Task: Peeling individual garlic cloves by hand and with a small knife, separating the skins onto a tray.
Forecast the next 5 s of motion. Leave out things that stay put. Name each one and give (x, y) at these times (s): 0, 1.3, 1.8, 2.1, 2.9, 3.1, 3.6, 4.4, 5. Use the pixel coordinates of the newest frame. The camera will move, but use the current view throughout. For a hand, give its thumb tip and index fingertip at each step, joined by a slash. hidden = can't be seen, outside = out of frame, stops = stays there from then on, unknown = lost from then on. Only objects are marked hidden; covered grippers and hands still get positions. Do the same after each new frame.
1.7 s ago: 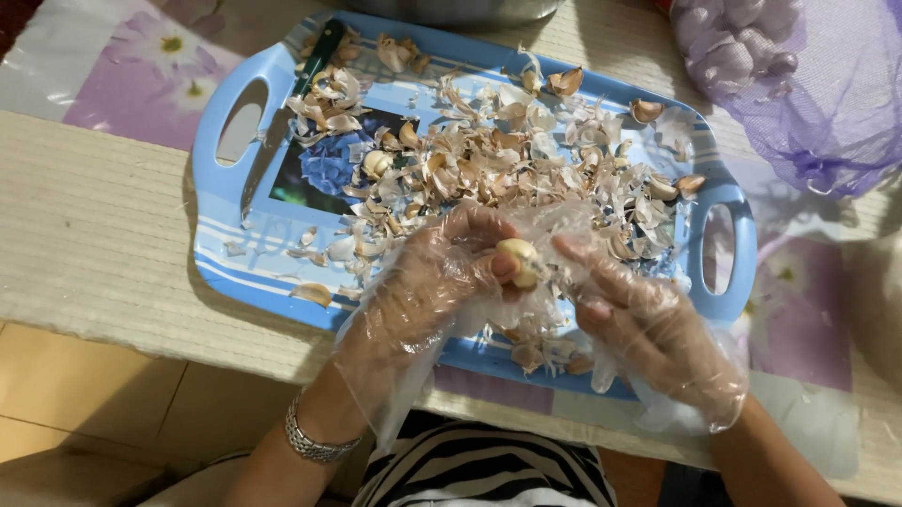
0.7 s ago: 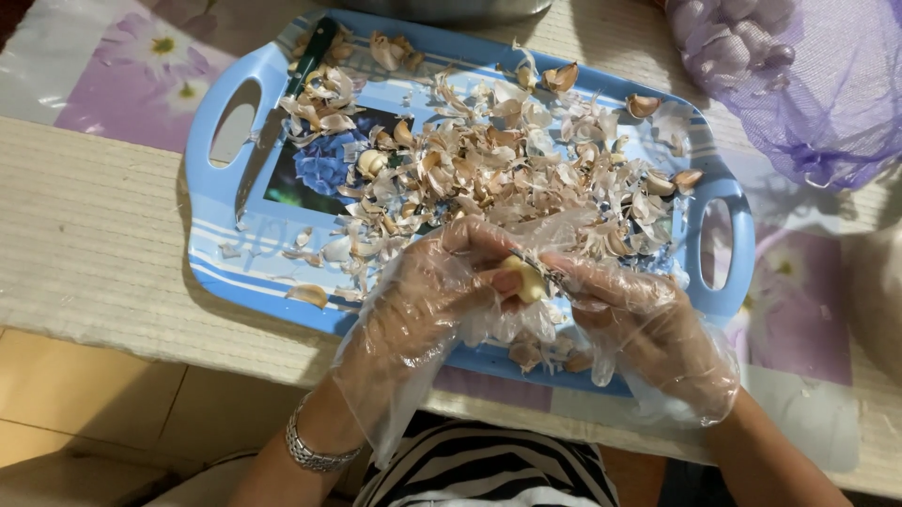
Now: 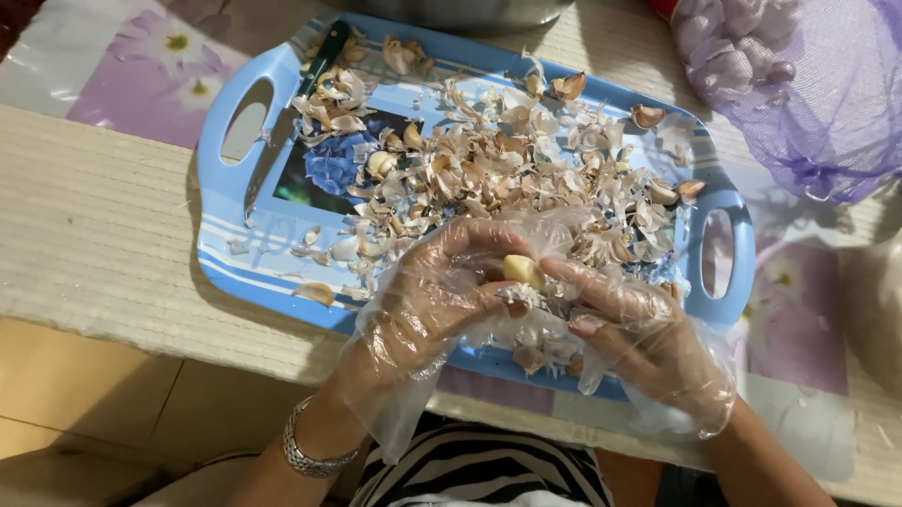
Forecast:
small knife with dark green handle: (561, 304) (562, 301) (570, 291) (589, 265) (563, 293) (571, 295) (570, 295) (570, 294) (562, 300)
left hand: (485, 285)/(508, 237) (518, 295)/(523, 254) (489, 276)/(514, 247) (500, 280)/(517, 246) (406, 293)/(506, 255) (495, 283)/(513, 253) (499, 307)/(506, 253) (515, 307)/(514, 255) (502, 297)/(515, 251)
right hand: (578, 321)/(554, 271) (591, 325)/(565, 281) (606, 303)/(566, 270) (616, 304)/(592, 270) (587, 311)/(560, 274) (600, 320)/(574, 281) (596, 323)/(571, 275) (604, 322)/(572, 282) (597, 321)/(588, 289)

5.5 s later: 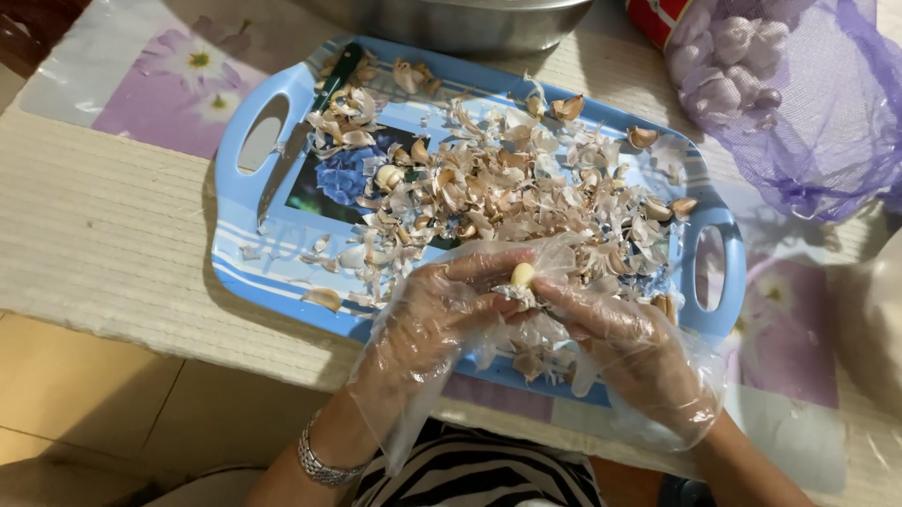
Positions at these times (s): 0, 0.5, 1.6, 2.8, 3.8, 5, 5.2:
pale garlic clove: (523, 279) (523, 292) (517, 288) (521, 280) hidden (502, 275) (511, 274)
small knife with dark green handle: (555, 311) (562, 302) (558, 313) (554, 315) (568, 326) (578, 292) (559, 312)
left hand: (515, 314)/(530, 262) (517, 312)/(532, 261) (489, 309)/(523, 265) (508, 322)/(522, 258) (478, 298)/(484, 276) (440, 266)/(501, 244) (508, 313)/(519, 263)
right hand: (573, 321)/(547, 291) (606, 318)/(582, 288) (587, 317)/(547, 290) (561, 334)/(549, 277) (629, 285)/(601, 219) (588, 331)/(587, 283) (569, 346)/(566, 290)

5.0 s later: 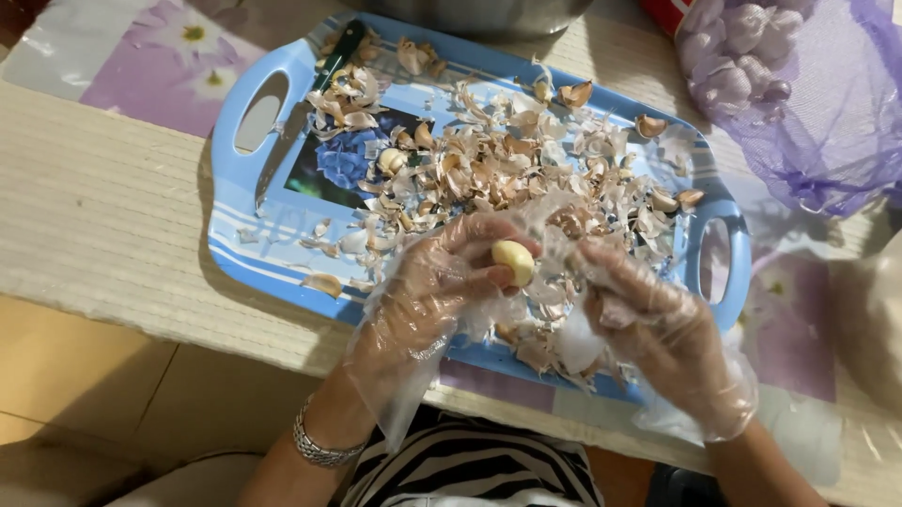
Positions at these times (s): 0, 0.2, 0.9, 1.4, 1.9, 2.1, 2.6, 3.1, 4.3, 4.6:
pale garlic clove: (513, 262) (522, 262) (538, 265) (539, 266) (540, 279) (541, 276) (549, 268) (542, 279) (541, 283) (540, 287)
small knife with dark green handle: (589, 282) (567, 302) (568, 307) (570, 302) (589, 277) (578, 307) (565, 307) (582, 291) (584, 292) (592, 271)
left hand: (450, 251)/(512, 231) (519, 302)/(531, 250) (527, 305)/(542, 248) (527, 292)/(541, 247) (536, 306)/(550, 241) (526, 309)/(544, 251) (444, 282)/(544, 255) (493, 286)/(529, 252) (514, 298)/(525, 262) (527, 311)/(541, 242)
right hand: (597, 322)/(599, 273) (575, 337)/(575, 279) (577, 323)/(565, 276) (592, 313)/(571, 282) (613, 328)/(597, 275) (589, 330)/(579, 285) (589, 326)/(571, 294) (605, 317)/(584, 278) (619, 311)/(582, 271) (613, 318)/(595, 267)

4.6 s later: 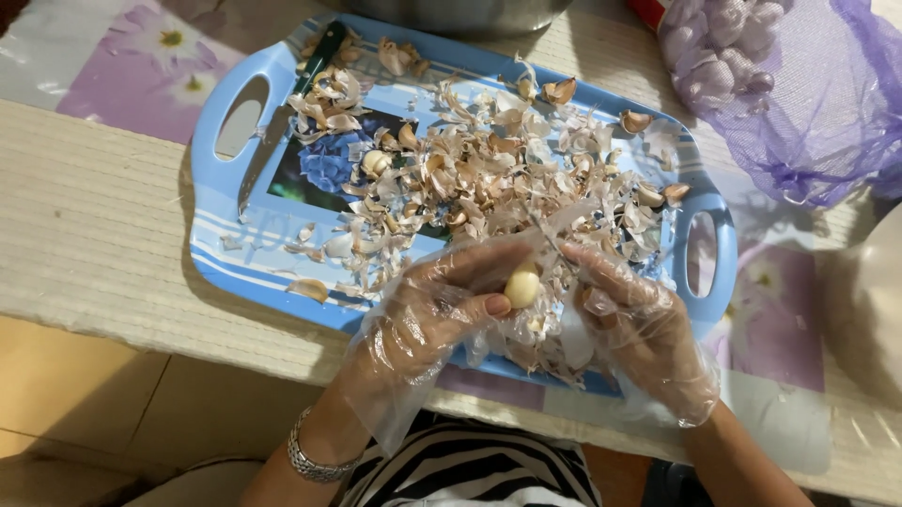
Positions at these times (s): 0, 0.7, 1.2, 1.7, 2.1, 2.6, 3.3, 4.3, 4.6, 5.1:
pale garlic clove: (523, 286) (525, 279) (523, 280) (522, 268) (526, 280) (517, 271) (530, 281) (523, 264) (531, 280) (528, 287)
small knife with dark green handle: (575, 269) (559, 298) (571, 275) (556, 307) (568, 283) (557, 312) (579, 263) (557, 301) (568, 288) (586, 262)
left hand: (510, 310)/(523, 241) (455, 275)/(520, 248) (509, 305)/(518, 239) (410, 284)/(488, 253) (449, 293)/(505, 246) (409, 271)/(511, 252) (519, 306)/(523, 241) (451, 301)/(514, 257) (434, 278)/(511, 248) (519, 311)/(533, 247)
right hand: (598, 315)/(578, 264) (576, 320)/(554, 275) (596, 320)/(581, 267) (572, 320)/(549, 274) (578, 319)/(565, 270) (566, 326)/(553, 282) (591, 309)/(583, 262) (614, 308)/(555, 277) (578, 321)/(565, 279) (613, 308)/(593, 259)

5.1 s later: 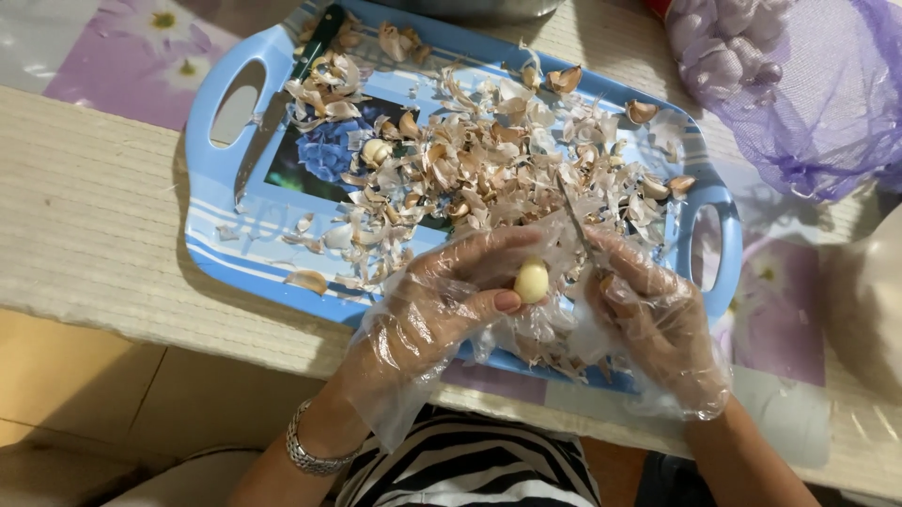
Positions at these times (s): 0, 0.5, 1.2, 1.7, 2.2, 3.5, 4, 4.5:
pale garlic clove: (531, 280) (518, 261) (519, 252) (520, 271) (528, 273) (584, 231) outside hidden
small knife with dark green handle: (589, 255) (595, 243) (559, 292) (568, 294) hidden (665, 242) (694, 314) (681, 247)
left hand: (522, 305)/(536, 239) (503, 278)/(526, 230) (510, 271)/(534, 231) (466, 265)/(517, 217) (468, 284)/(502, 228) (565, 254)/(578, 215) outside outside
right hand: (617, 302)/(596, 252) (609, 281)/(591, 230) (563, 308)/(559, 253) (585, 315)/(559, 254) (604, 315)/(578, 275) (680, 250)/(640, 230) (698, 243)/(657, 211) (712, 240)/(670, 210)

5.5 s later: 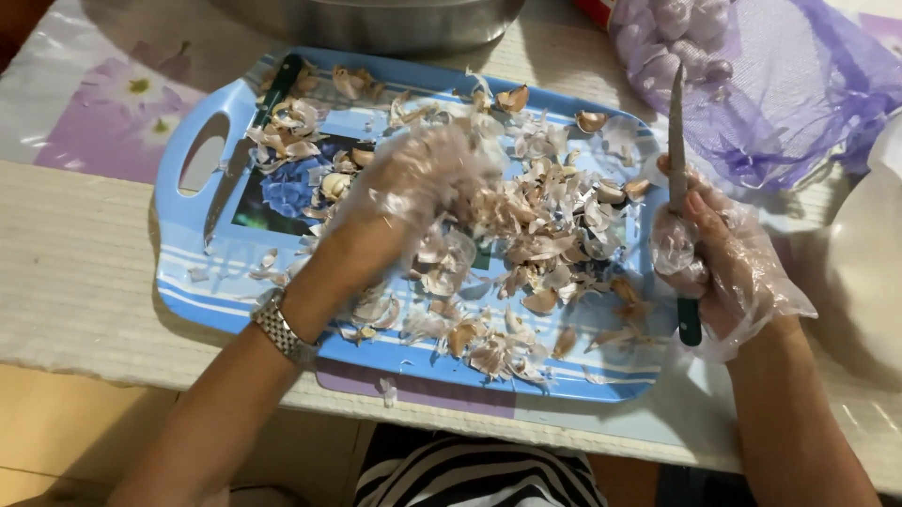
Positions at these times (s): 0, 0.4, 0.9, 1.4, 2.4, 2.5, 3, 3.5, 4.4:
small knife with dark green handle: (681, 218) (680, 219) (660, 228) (625, 238) (577, 238) (584, 230) (571, 246) (572, 244) (517, 302)
pile of garlic skins: (486, 211) (477, 207) (456, 206) (454, 211) (434, 200) (435, 203) (434, 181) (422, 191) (410, 189)
left hand: (437, 195)/(438, 150) (415, 114)/(420, 94) (383, 165)/(352, 122) (411, 230)/(406, 179) (364, 163)/(368, 153) (393, 206)/(392, 175) (438, 291)/(437, 200) (508, 287)/(498, 223) (450, 289)/(464, 267)
right hand: (686, 198)/(658, 169) (689, 203)/(655, 173) (672, 215)/(640, 182) (630, 221)/(602, 202) (589, 231)/(549, 197) (594, 226)/(553, 191) (575, 242)/(548, 209) (581, 244)/(549, 210) (544, 333)/(511, 276)

